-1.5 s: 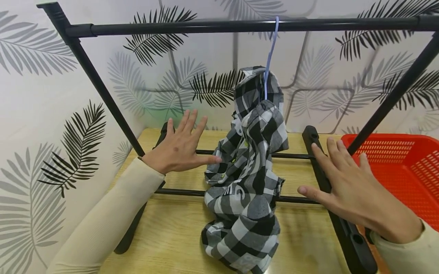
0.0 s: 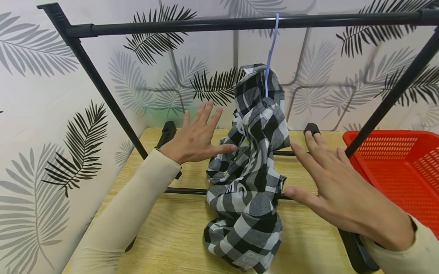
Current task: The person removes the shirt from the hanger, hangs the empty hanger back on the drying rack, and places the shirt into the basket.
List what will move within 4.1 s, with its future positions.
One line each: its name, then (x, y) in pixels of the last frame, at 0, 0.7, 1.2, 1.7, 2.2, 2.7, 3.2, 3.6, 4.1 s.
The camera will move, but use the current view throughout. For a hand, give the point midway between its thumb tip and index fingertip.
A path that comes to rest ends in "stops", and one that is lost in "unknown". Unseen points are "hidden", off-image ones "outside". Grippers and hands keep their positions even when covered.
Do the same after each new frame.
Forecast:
left hand: (228, 127) (232, 124) (235, 123) unknown
right hand: (283, 163) (275, 164) (269, 164) (265, 166) (260, 165) (268, 160) (274, 156) (277, 153) (286, 152)

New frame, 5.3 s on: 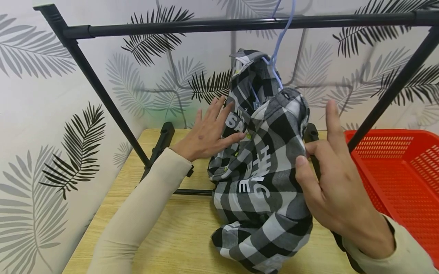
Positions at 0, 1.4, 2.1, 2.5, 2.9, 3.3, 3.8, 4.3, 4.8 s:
black and white checkered shirt: (264, 169) (265, 173) (263, 175) (262, 175) (261, 176) (260, 177) (259, 178) stops
light blue hanger: (276, 80) (270, 90) (264, 95) (263, 98) (260, 100) (258, 101) (255, 103) (252, 105) (251, 108)
left hand: (237, 120) (232, 115) (229, 104) (232, 101) (234, 99) (237, 97) (242, 97) stops
right hand: (298, 158) (296, 171) (292, 172) (290, 173) (290, 175) (287, 176) (285, 177) (284, 178) (282, 180)

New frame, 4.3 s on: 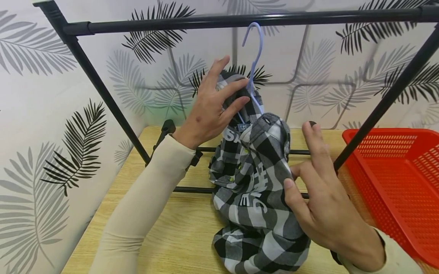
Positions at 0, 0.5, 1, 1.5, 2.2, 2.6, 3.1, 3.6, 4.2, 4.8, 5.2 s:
light blue hanger: (253, 104) (252, 106) (251, 107) (249, 106) (246, 108) (246, 108) (244, 108) stops
left hand: (246, 96) (247, 95) (245, 94) (243, 91) (239, 91) (237, 90) (235, 90) (234, 89) (233, 89) stops
right hand: (285, 177) (282, 179) (283, 178) (285, 174) (287, 177) (288, 178) (289, 180) (290, 182) (291, 185) (292, 189) (293, 192)

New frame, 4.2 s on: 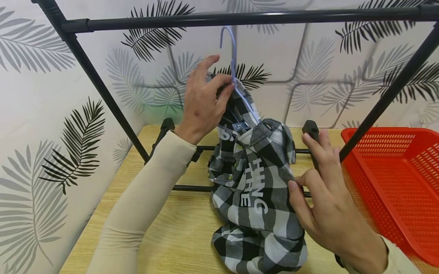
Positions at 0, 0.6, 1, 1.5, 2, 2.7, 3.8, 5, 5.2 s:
left hand: (233, 87) (230, 88) (230, 88) (229, 88) (227, 88) (225, 88) stops

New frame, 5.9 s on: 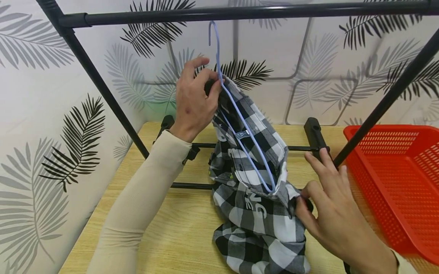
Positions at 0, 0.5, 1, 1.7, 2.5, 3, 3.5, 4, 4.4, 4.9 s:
left hand: (221, 85) (221, 86) (222, 87) (222, 88) (224, 89) (224, 90) (224, 90) (225, 91) stops
right hand: (298, 194) (295, 192) (293, 190) (289, 192) (290, 178) (286, 171) (282, 170) stops

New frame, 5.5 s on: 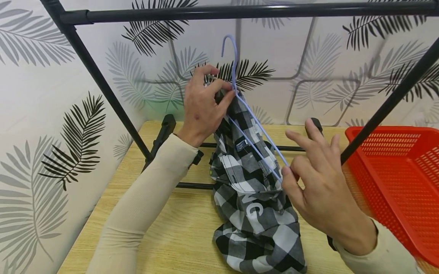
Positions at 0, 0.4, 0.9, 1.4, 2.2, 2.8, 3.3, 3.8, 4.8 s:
light blue hanger: (244, 120) (243, 121) (243, 122) (244, 122) (246, 123) (247, 125) (247, 126) stops
left hand: (232, 94) (231, 93) (228, 95) (225, 92) (221, 90) (216, 91) (212, 94) (208, 97) (204, 101)
right hand: (286, 173) (286, 172) (289, 172) (293, 173) (299, 175) unknown

